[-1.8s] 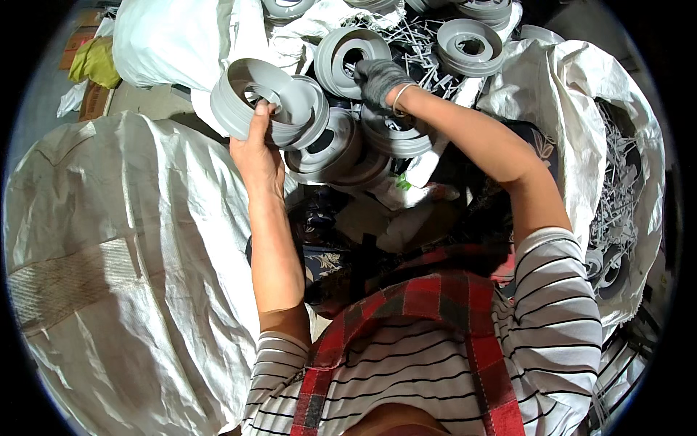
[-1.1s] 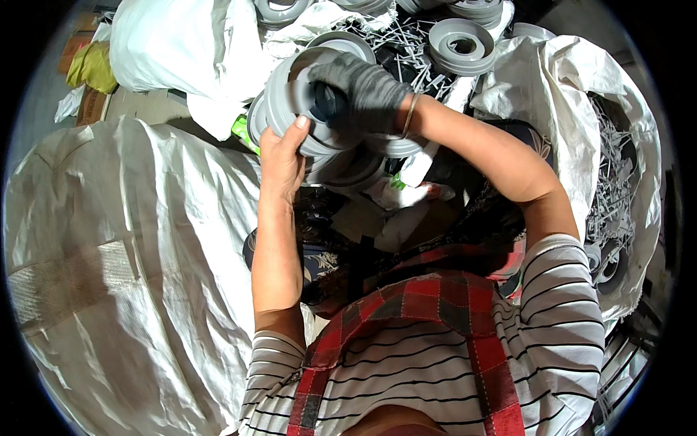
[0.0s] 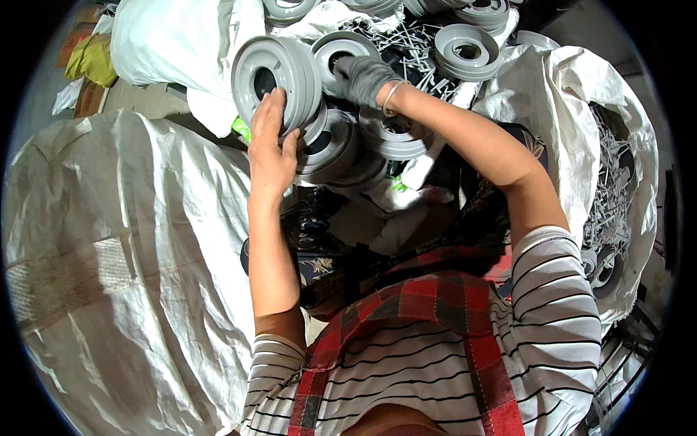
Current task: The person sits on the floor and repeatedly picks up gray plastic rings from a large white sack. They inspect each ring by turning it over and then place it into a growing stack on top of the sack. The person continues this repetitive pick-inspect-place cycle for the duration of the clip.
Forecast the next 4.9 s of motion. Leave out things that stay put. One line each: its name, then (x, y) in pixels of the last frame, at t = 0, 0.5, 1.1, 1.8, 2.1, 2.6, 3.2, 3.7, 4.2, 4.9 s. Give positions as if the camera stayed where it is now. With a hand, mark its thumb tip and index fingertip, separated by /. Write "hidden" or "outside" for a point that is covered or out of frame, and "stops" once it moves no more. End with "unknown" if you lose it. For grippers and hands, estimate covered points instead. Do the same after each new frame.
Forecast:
gray plastic ring: (277, 84) (272, 93) (269, 102) (264, 115) stops
gray plastic ring: (344, 63) (350, 51) (265, 62) (346, 81) (354, 95) (344, 82) (274, 64) stops
gray plastic ring: (395, 130) (395, 130) (395, 130) (395, 130) (395, 130) (395, 130) (372, 64) (319, 64) (345, 73) (365, 84)
black plastic cap: hidden hidden hidden (355, 79) (354, 97) (371, 94) (263, 65) stops
black plastic cap: hidden hidden hidden hidden hidden hidden hidden hidden (354, 71) (375, 89)
left hand: (296, 130)/(281, 94) (300, 92)/(282, 77) (245, 83)/(252, 79) (318, 91)/(334, 81) (318, 97)/(332, 88) (371, 130)/(327, 90) (326, 88)/(317, 77) (356, 84)/(338, 81) (323, 75)/(338, 74) (352, 100)/(356, 88)
right hand: (334, 87)/(342, 79) (352, 82)/(350, 77) (393, 60)/(392, 57) (351, 104)/(348, 48) (363, 117)/(338, 80) (356, 66)/(346, 79) (377, 116)/(368, 68) (410, 78)/(412, 70) (367, 91)/(364, 74) (370, 99)/(361, 61)

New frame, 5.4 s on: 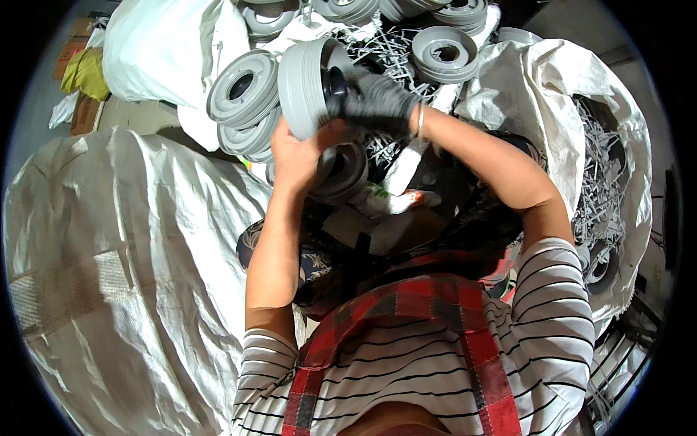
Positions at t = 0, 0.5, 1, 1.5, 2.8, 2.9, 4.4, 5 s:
gray plastic ring: (316, 87) (236, 69) (229, 71) stops
gray plastic ring: (444, 54) (444, 51) (302, 69) (286, 74) (365, 68) (358, 67) (229, 34) (229, 34)
gray plastic ring: (345, 9) (345, 9) (345, 9) (345, 9) (345, 9) (345, 9) (275, 55) (277, 67)
black plastic cap: (335, 89) (281, 75) (225, 65) (225, 65) (225, 65) (225, 65) hidden hidden
left hand: (347, 128)/(330, 111) (263, 87)/(235, 67) (307, 70)/(302, 62) (306, 76)/(299, 65) (342, 131)/(336, 68) (345, 134)/(336, 71) (284, 58)/(284, 55) (292, 67)/(293, 66)
right hand: (341, 101)/(335, 89) (431, 66)/(433, 56) (367, 76)/(369, 76) (379, 74)/(382, 67) (380, 49)/(354, 50) (378, 50)/(352, 52) (368, 93)/(376, 99) (361, 68)/(370, 56)

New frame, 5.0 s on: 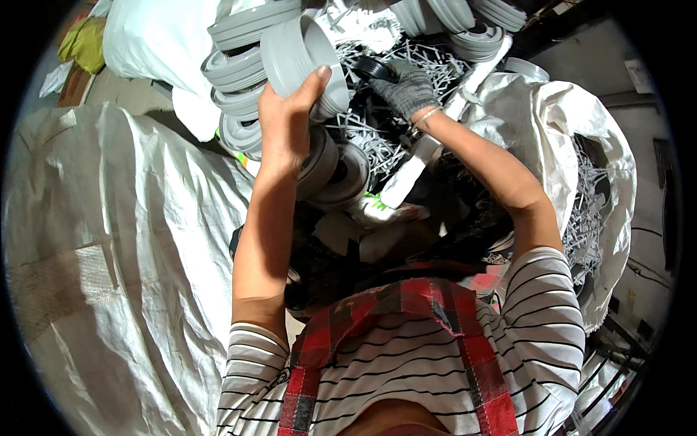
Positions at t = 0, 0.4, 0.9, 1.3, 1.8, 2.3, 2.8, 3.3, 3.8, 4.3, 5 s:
gray plastic ring: (304, 68) (363, 89) (378, 83) (370, 76) (372, 87) (406, 77) (391, 69) outside (224, 9) outside outside
gray plastic ring: hidden outside outside outside outside outside outside outside outside (306, 81) (314, 76)
black plastic cap: (374, 70) (368, 85) (384, 87) (382, 78) (371, 90) hidden hidden hidden hidden hidden hidden
left hand: (320, 70)/(316, 68) (342, 98)/(349, 90) (370, 124)/(368, 110) (371, 130)/(353, 113) (365, 125)/(359, 114) (360, 148)/(364, 84) (361, 147)/(356, 84) (262, 35)/outside (228, 29)/(197, 9) (302, 99)/(298, 91) (318, 89)/(322, 88)
right hand: (374, 80)/(385, 68) (357, 112)/(369, 60) (369, 104)/(374, 65) (370, 107)/(380, 53) (362, 108)/(372, 65) (406, 66)/(382, 63) (398, 58)/(369, 61) outside outside (382, 40)/(386, 43) (384, 44)/(386, 43)

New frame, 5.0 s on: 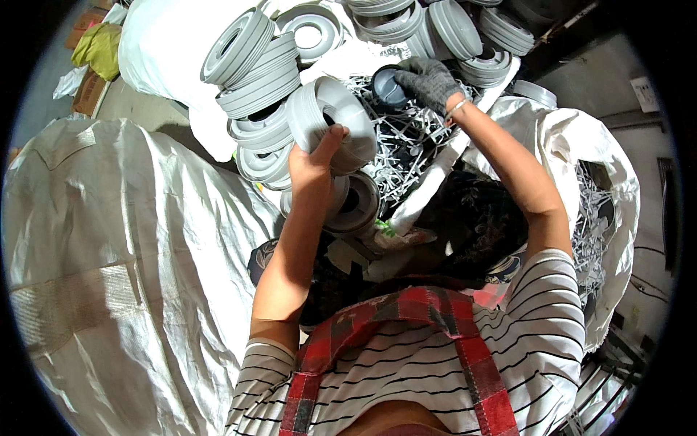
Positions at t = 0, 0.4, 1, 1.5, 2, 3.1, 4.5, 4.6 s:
gray plastic ring: (331, 124) (359, 134) (360, 142) (363, 124) (398, 121) (215, 7) (346, 58) (346, 58)
gray plastic ring: (308, 34) (308, 34) (308, 34) (308, 34) (308, 34) (308, 34) (283, 114) (291, 107)
black plastic cap: (391, 86) (369, 127) (364, 140) (385, 121) hidden hidden hidden hidden
left hand: (333, 129)/(338, 125) (344, 145)/(352, 143) (351, 163)/(351, 158) (379, 178)/(368, 157) (360, 178)/(365, 126) (233, 52)/(199, 12) (276, 131)/(266, 117) (282, 122)/(272, 107)
right hand: (397, 77)/(399, 74) (361, 153)/(370, 99) (369, 172)/(347, 137) (369, 136)/(370, 106) (412, 104)/(384, 104) (352, 48)/(359, 42) (319, 119)/(319, 114) (329, 113)/(329, 109)

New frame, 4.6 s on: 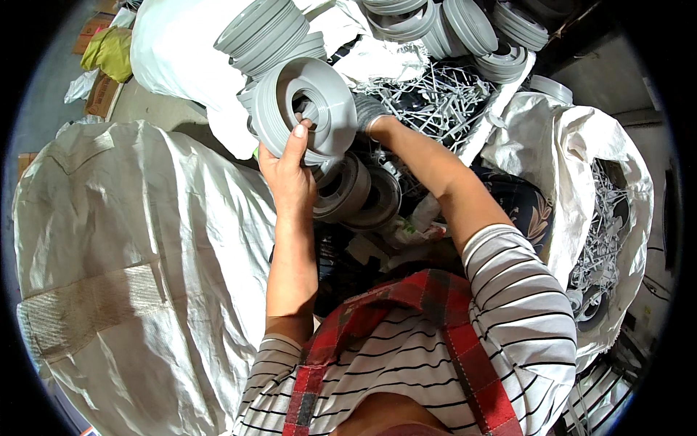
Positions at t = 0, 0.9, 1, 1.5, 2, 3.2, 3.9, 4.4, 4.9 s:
gray plastic ring: (277, 44) (277, 44) (277, 44) (277, 44) (277, 44) (277, 44) (277, 44) (277, 44) (368, 125)
gray plastic ring: (256, 22) (256, 22) (256, 22) (256, 22) (256, 22) (256, 22) (344, 66) (340, 31) (407, 57)
gray plastic ring: (305, 110) (367, 124) (372, 127) (375, 130) (378, 136) (387, 129) (382, 125) (393, 125) (417, 131)
black plastic cap: hidden (382, 123) (386, 129) (390, 136) (392, 137) hidden (389, 127) (396, 127) (418, 136)
left hand: (298, 127)/(287, 112) (357, 135)/(367, 129) (365, 135)/(373, 137) (379, 140)/(384, 141) (386, 147)/(388, 142) (404, 162)/(385, 144) (379, 145)/(372, 140) (378, 141)/(379, 133) (390, 138)/(395, 125)
right hand: (343, 113)/(343, 108) (375, 146)/(388, 100) (382, 146)/(383, 105) (387, 155)/(385, 122) (389, 151)/(396, 139) (400, 130)/(393, 131) (378, 70)/(367, 42) (374, 49)/(379, 28) (424, 91)/(420, 80)

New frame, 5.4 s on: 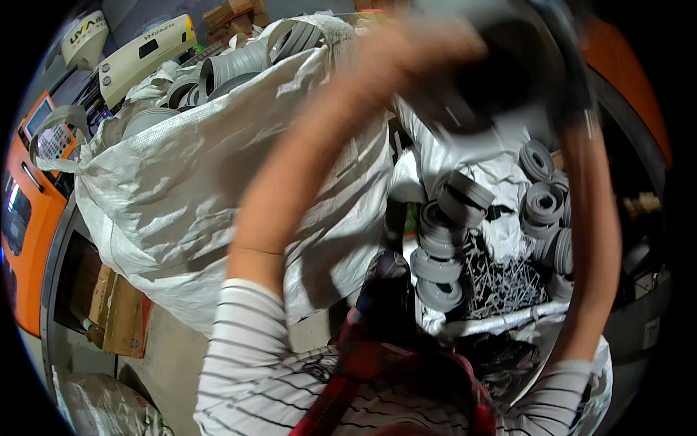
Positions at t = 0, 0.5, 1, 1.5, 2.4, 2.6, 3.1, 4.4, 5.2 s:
gray plastic ring: (441, 234) (441, 234) (431, 232) (438, 231) (441, 234) (444, 236) (461, 223) (454, 228) hidden
gray plastic ring: (457, 207) (457, 207) (457, 207) (459, 207) (463, 206) (463, 211) (476, 212) (465, 215) hidden
gray plastic ring: (469, 190) (469, 190) (469, 190) (466, 186) (500, 224) (500, 224) (500, 224) (476, 189) hidden
gray plastic ring: (440, 249) (440, 249) (440, 249) (439, 246) (440, 253) (441, 251) (457, 244) (447, 245) hidden
gray plastic ring: (437, 266) (437, 266) (437, 266) (449, 265) (456, 266) (457, 265) (468, 260) (465, 264) hidden
gray plastic ring: (439, 292) (439, 292) (432, 292) (440, 292) (428, 290) (431, 287) (439, 278) (436, 283) hidden
black plastic cap: hidden hidden hidden hidden (499, 224) (499, 224) (499, 224) (478, 191) hidden
left hand: (447, 80)/(440, 63) (380, 145)/(375, 105) (417, 223)/(412, 229) (436, 220)/(431, 230) (431, 221)/(428, 229) (436, 221)/(430, 227) (502, 211)/(501, 198) (463, 201)/(461, 189) outside
right hand: (544, 118)/(520, 113) (475, 164)/(476, 164) (449, 291)/(441, 293) (457, 291)/(454, 285) (445, 294)/(443, 295) (448, 291)/(446, 292) (448, 288)/(451, 280) (451, 291)/(454, 284) (477, 77)/(476, 72)

